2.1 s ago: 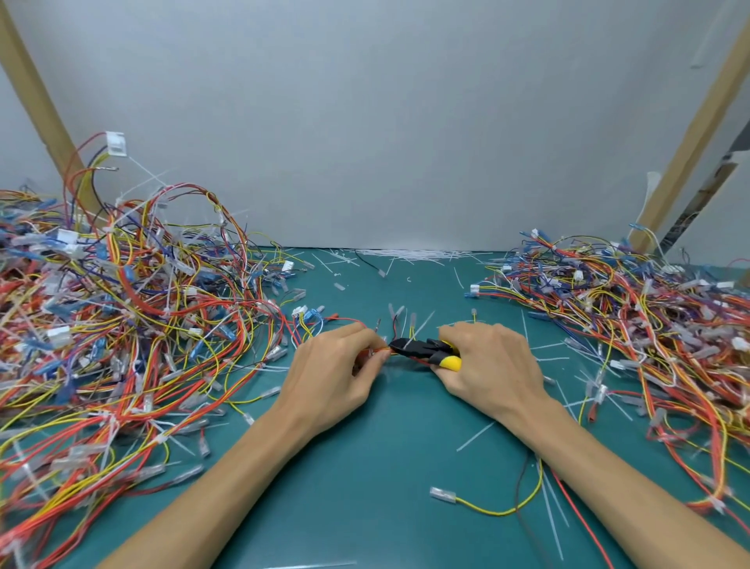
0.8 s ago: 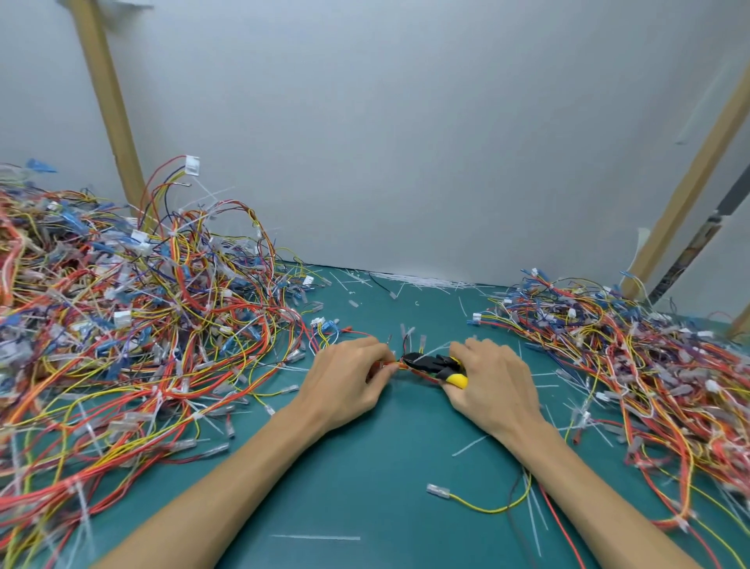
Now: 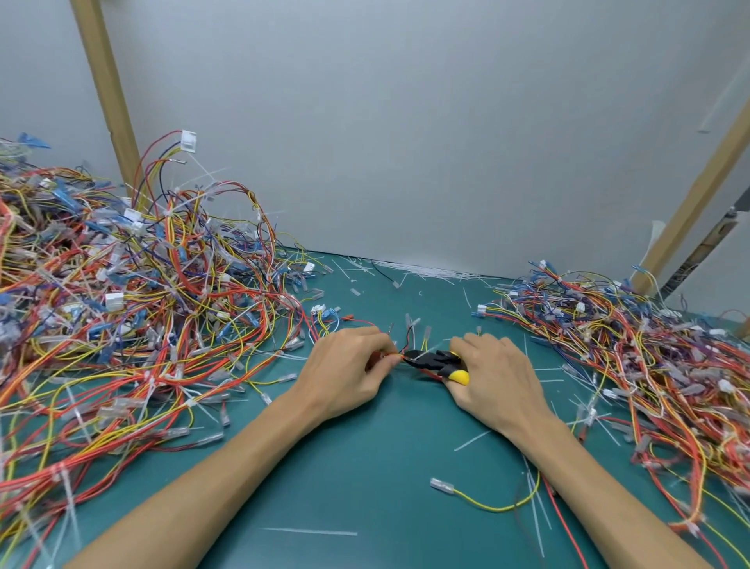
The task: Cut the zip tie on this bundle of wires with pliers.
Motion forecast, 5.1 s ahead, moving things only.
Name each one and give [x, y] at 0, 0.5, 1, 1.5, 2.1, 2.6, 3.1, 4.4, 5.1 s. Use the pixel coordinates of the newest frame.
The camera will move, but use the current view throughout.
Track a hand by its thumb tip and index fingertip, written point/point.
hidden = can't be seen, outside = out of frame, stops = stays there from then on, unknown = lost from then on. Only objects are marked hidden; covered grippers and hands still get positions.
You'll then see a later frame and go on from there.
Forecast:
yellow and black cutting pliers: [446, 365] [448, 366] [454, 360] [525, 316] [545, 332] [561, 279] [511, 350] [472, 335] [443, 352]
red and yellow wire bundle: [424, 374] [430, 379] [438, 378] [478, 380] [456, 330] [505, 268] [395, 340] [390, 325] [389, 327]
left hand: [398, 354]/[394, 358] [394, 357]/[393, 369] [396, 352]/[392, 368] [398, 352]/[406, 343] [366, 315]/[372, 314] [456, 215]/[469, 208] [352, 300]/[359, 306] [388, 334]/[389, 347] [390, 338]/[388, 347]
right hand: [441, 376]/[456, 366] [439, 379]/[449, 359] [455, 374]/[462, 360] [526, 338]/[546, 306] [524, 310]/[513, 317] [555, 286]/[504, 272] [482, 343]/[478, 344] [456, 343]/[471, 351] [437, 367]/[448, 344]

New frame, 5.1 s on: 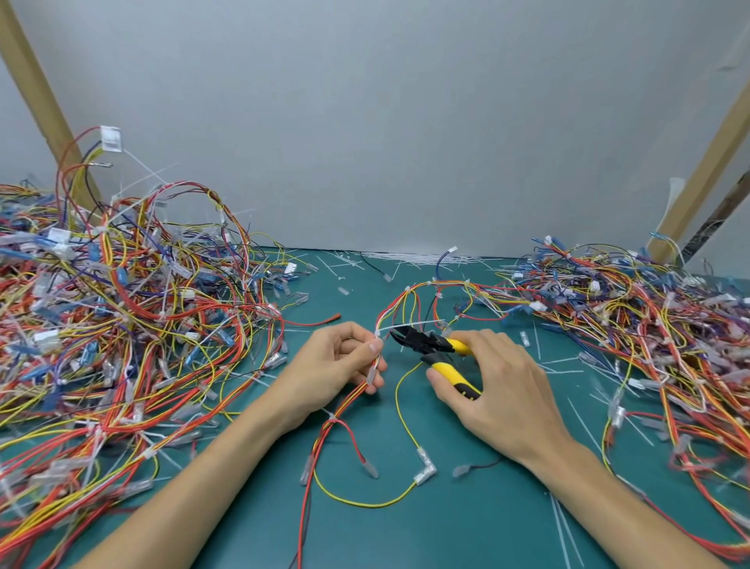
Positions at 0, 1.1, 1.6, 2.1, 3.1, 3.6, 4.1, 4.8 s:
red and yellow wire bundle: [379, 330] [390, 339] stops
left hand: [379, 343]/[378, 353] [387, 361]/[382, 368] [387, 363]/[381, 371] [393, 366]/[381, 371] stops
right hand: [434, 373]/[446, 343] [427, 385]/[439, 360] [426, 386]/[441, 365] [427, 387]/[443, 374] [431, 386]/[447, 353] [435, 393]/[454, 372] [444, 393]/[456, 376] [460, 397]/[464, 380]

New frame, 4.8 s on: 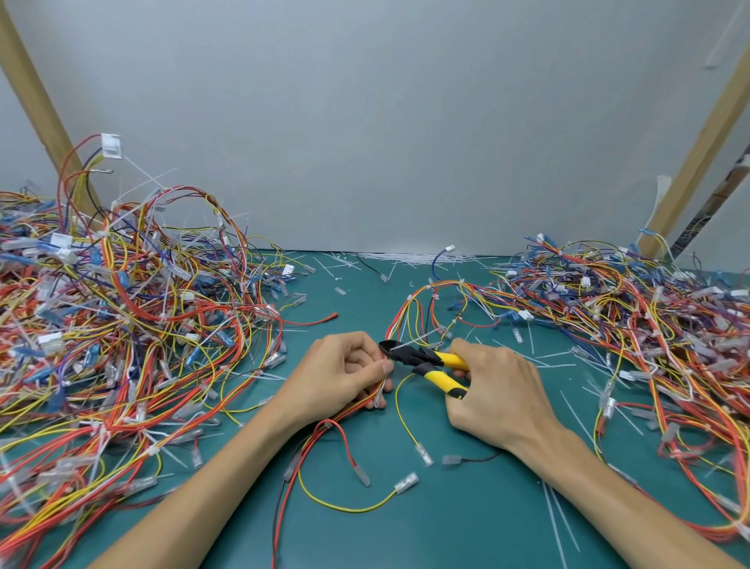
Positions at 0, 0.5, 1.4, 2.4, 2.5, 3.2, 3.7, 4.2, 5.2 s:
yellow and black cutting pliers: [430, 363] [430, 363] [470, 318] [451, 338] [441, 345] [431, 357] stops
left hand: [389, 364]/[376, 370] [389, 363]/[377, 371] [394, 351]/[385, 369] [381, 344]/[387, 373] [376, 343]/[387, 365] [381, 357]/[375, 366] [375, 364]/[373, 369] stops
right hand: [455, 392]/[459, 376] [459, 395]/[459, 377] [468, 354]/[488, 306] [456, 369]/[457, 323] [449, 377]/[449, 331] [446, 387]/[439, 340] [454, 381]/[440, 340] [461, 377]/[441, 338] [463, 390]/[448, 357]

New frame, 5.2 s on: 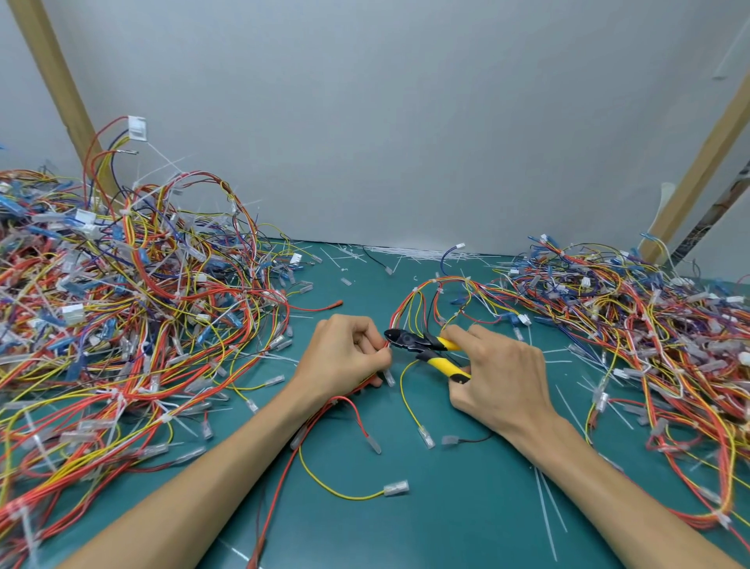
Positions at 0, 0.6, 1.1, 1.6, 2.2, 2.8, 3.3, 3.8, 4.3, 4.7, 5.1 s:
yellow and black cutting pliers: [434, 352] [465, 323] [483, 317] [499, 317] [488, 324] [481, 324] [458, 332] [424, 355] [419, 357] [419, 361] [425, 351]
red and yellow wire bundle: [390, 326] [383, 332] [392, 341] [393, 304] [415, 312] [408, 322] [404, 313] [392, 307] [392, 310] [394, 311] [396, 305]
left hand: [380, 355]/[379, 358] [355, 331]/[369, 326] [348, 385]/[336, 391] [365, 337]/[383, 361] [384, 354]/[392, 355] [378, 354]/[375, 354] [379, 358]/[365, 362] [362, 351]/[354, 359] [363, 355]/[359, 364] [366, 356]/[357, 360] [370, 332]/[377, 340]
right hand: [463, 380]/[450, 348] [465, 352]/[472, 318] [468, 325]/[482, 333] [493, 313]/[469, 339] [480, 319]/[459, 344] [489, 310]/[449, 331] [444, 336]/[455, 336] [420, 369]/[435, 339] [418, 373]/[430, 342] [419, 378]/[429, 354] [424, 360]/[427, 356]

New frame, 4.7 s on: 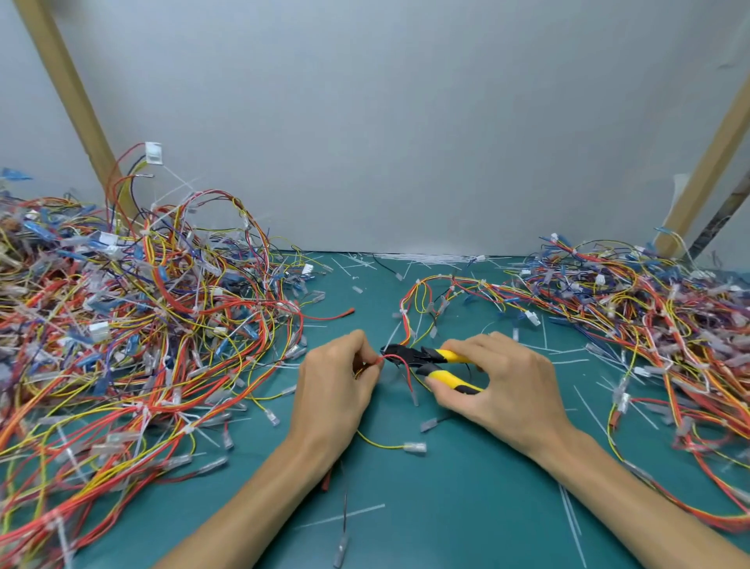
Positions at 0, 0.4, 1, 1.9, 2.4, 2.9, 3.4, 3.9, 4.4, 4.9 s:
yellow and black cutting pliers: [431, 365] [437, 354] [424, 356] [433, 359] [430, 363] [437, 366] [439, 374] [450, 371] [437, 372] [441, 376]
red and yellow wire bundle: [404, 316] [406, 309] [398, 344] [400, 350] [403, 354] [401, 356] [395, 347] [400, 345] [395, 356] [399, 353]
left hand: [379, 362]/[370, 366] [381, 337]/[388, 345] [383, 328]/[392, 352] [391, 337]/[384, 369] [394, 338]/[394, 359] [399, 344]/[391, 358] [400, 350]/[394, 362] [390, 338]/[389, 354] [376, 333]/[374, 351] [395, 346]/[387, 365]
right hand: [433, 382]/[441, 358] [436, 363]/[440, 359] [431, 338]/[413, 379] [435, 338]/[399, 374] [424, 337]/[416, 385] [434, 335]/[397, 381] [435, 341]/[420, 400] [445, 340]/[433, 402] [434, 345]/[402, 400] [434, 348]/[423, 404]

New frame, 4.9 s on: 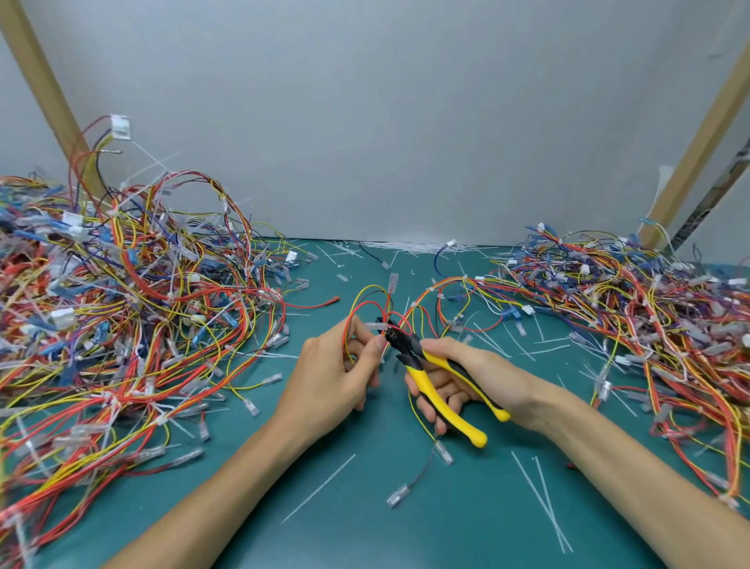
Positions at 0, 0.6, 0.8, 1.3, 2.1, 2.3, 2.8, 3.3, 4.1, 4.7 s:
yellow and black cutting pliers: [427, 366] [422, 364] [423, 363] [411, 362] [405, 349] [405, 347] [411, 353] [416, 354] stops
red and yellow wire bundle: [384, 343] [385, 351] [385, 348] [384, 360] [383, 360] [381, 360] [384, 366] [389, 371] stops
left hand: [380, 335]/[372, 355] [370, 331]/[368, 345] [379, 333]/[370, 360] [377, 328]/[373, 336] [358, 336]/[365, 329] [365, 336]/[360, 328] [369, 339]/[363, 337] [364, 341]/[365, 340] [368, 334]/[367, 339] [373, 335]/[368, 334]
right hand: [421, 337]/[409, 393] [421, 337]/[387, 389] [421, 336]/[387, 390] [412, 343]/[400, 377] [398, 365]/[404, 324] [398, 367]/[402, 324] [398, 369]/[403, 338] [402, 367]/[414, 358] stops

